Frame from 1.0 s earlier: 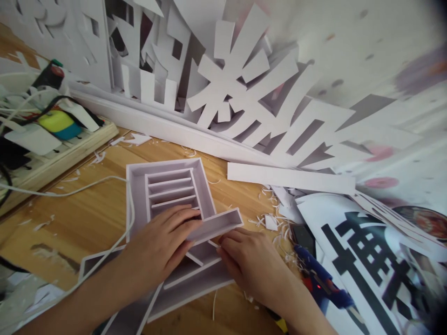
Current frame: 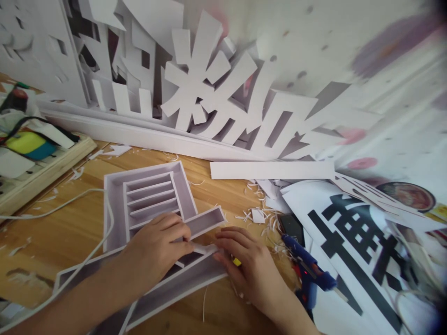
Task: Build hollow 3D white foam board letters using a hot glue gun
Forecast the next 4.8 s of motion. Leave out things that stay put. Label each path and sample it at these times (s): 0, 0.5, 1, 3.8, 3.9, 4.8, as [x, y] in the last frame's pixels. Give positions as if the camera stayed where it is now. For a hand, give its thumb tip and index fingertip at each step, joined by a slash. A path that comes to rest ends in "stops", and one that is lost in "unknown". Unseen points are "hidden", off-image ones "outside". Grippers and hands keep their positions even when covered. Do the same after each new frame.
right hand: [218, 252]/[210, 246] [225, 263]/[222, 237] [224, 265]/[221, 239] unknown

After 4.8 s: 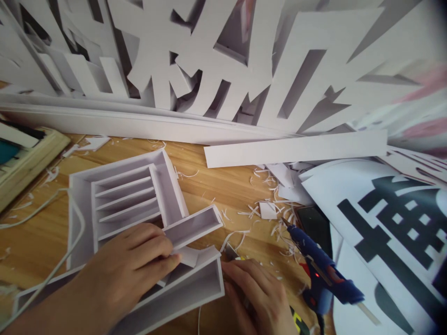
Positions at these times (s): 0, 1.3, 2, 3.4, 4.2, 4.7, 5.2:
small white foam board piece: [188, 257] [188, 256] hidden [214, 247] stops
blue hot glue gun: [321, 265] [321, 265] [321, 265] [321, 275] [319, 285] [316, 289] [321, 303]
left hand: [168, 268]/[182, 263] [159, 270]/[179, 262] [174, 256]/[168, 273] [199, 259]/[197, 233] [202, 257]/[202, 231] [201, 254]/[202, 228] [202, 258]/[202, 229]
right hand: [234, 280]/[221, 271] [231, 278]/[218, 270] outside [318, 313]/[284, 282] [305, 306]/[288, 294] [303, 307]/[291, 299] [310, 327]/[293, 302]

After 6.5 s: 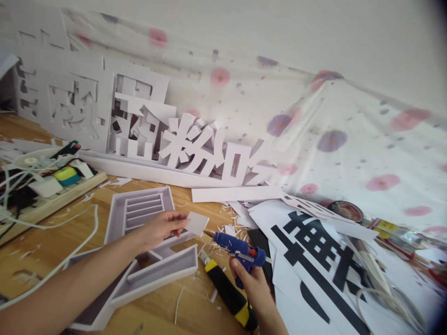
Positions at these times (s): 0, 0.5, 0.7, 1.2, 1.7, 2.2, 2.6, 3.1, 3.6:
small white foam board piece: [197, 224] [197, 223] [197, 223] [197, 223] [196, 216] [173, 246] [181, 238] [177, 238] [174, 241]
blue hot glue gun: [238, 249] [238, 250] [237, 251] [242, 243] [236, 239] stops
left hand: [190, 223]/[189, 220] [190, 223]/[188, 220] [191, 223]/[189, 219] [190, 223]/[189, 219] [187, 216]/[183, 209] [171, 236]/[180, 239] [176, 234]/[180, 239] [161, 224]/[172, 221] [161, 233]/[172, 228]
right hand: [232, 258]/[234, 267] [232, 259]/[237, 272] [231, 259]/[236, 271] [233, 251]/[235, 256] [230, 245]/[235, 247] [232, 252]/[240, 242] [184, 240]/[181, 238] [185, 239]/[182, 243] [183, 243]/[182, 250]

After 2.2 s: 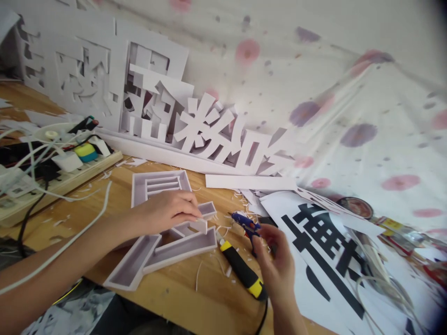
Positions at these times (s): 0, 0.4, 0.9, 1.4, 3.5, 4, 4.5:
left hand: [198, 216]/[205, 220] [199, 215]/[202, 220] [184, 204]/[194, 203] [183, 213]/[193, 210] [184, 220]/[187, 219] [183, 224]/[188, 221] [187, 219]/[190, 216]
right hand: [254, 235]/[260, 227] [206, 221]/[204, 219] [207, 220]/[205, 224] [203, 223]/[203, 230] [206, 224]/[205, 233] [205, 224]/[206, 235] [216, 221]/[213, 221]

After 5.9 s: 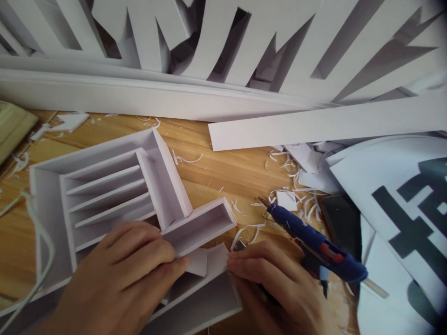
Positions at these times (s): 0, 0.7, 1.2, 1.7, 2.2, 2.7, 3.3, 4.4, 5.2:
hollow white foam board character: [122, 259] [122, 259] [122, 259] [122, 259] [122, 259] [122, 259] [124, 261] [51, 309] hidden
left hand: [176, 268]/[192, 272] [176, 268]/[192, 269] [179, 270]/[193, 269] [118, 279]/[148, 237] outside/[71, 244] unknown
right hand: [239, 271]/[228, 275] [238, 271]/[227, 277] [239, 274]/[226, 277] [243, 281]/[227, 279] outside/[252, 323] [189, 270]/[184, 275] [187, 266]/[189, 275] unknown

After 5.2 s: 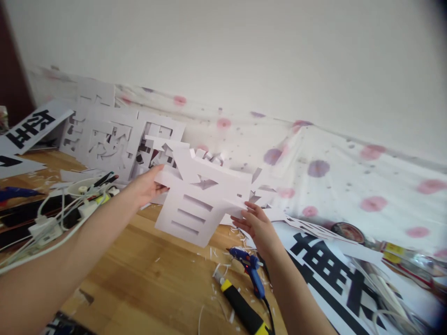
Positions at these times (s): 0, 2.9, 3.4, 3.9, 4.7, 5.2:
hollow white foam board character: [201, 194] [180, 261] [182, 270] [178, 268] stops
flat white foam character cutout: [321, 234] [342, 214] [189, 251] [186, 256] [180, 254] [180, 257]
left hand: [166, 169]/[169, 168] [148, 231]/[150, 235] [134, 225]/[146, 233] [139, 233]/[141, 232] [138, 284]/[145, 252] [136, 285]/[146, 251]
right hand: [241, 209]/[244, 203] [372, 245]/[383, 249] [228, 259]/[235, 257] [222, 276]/[221, 268] [224, 271]/[217, 260] [221, 273]/[217, 255]

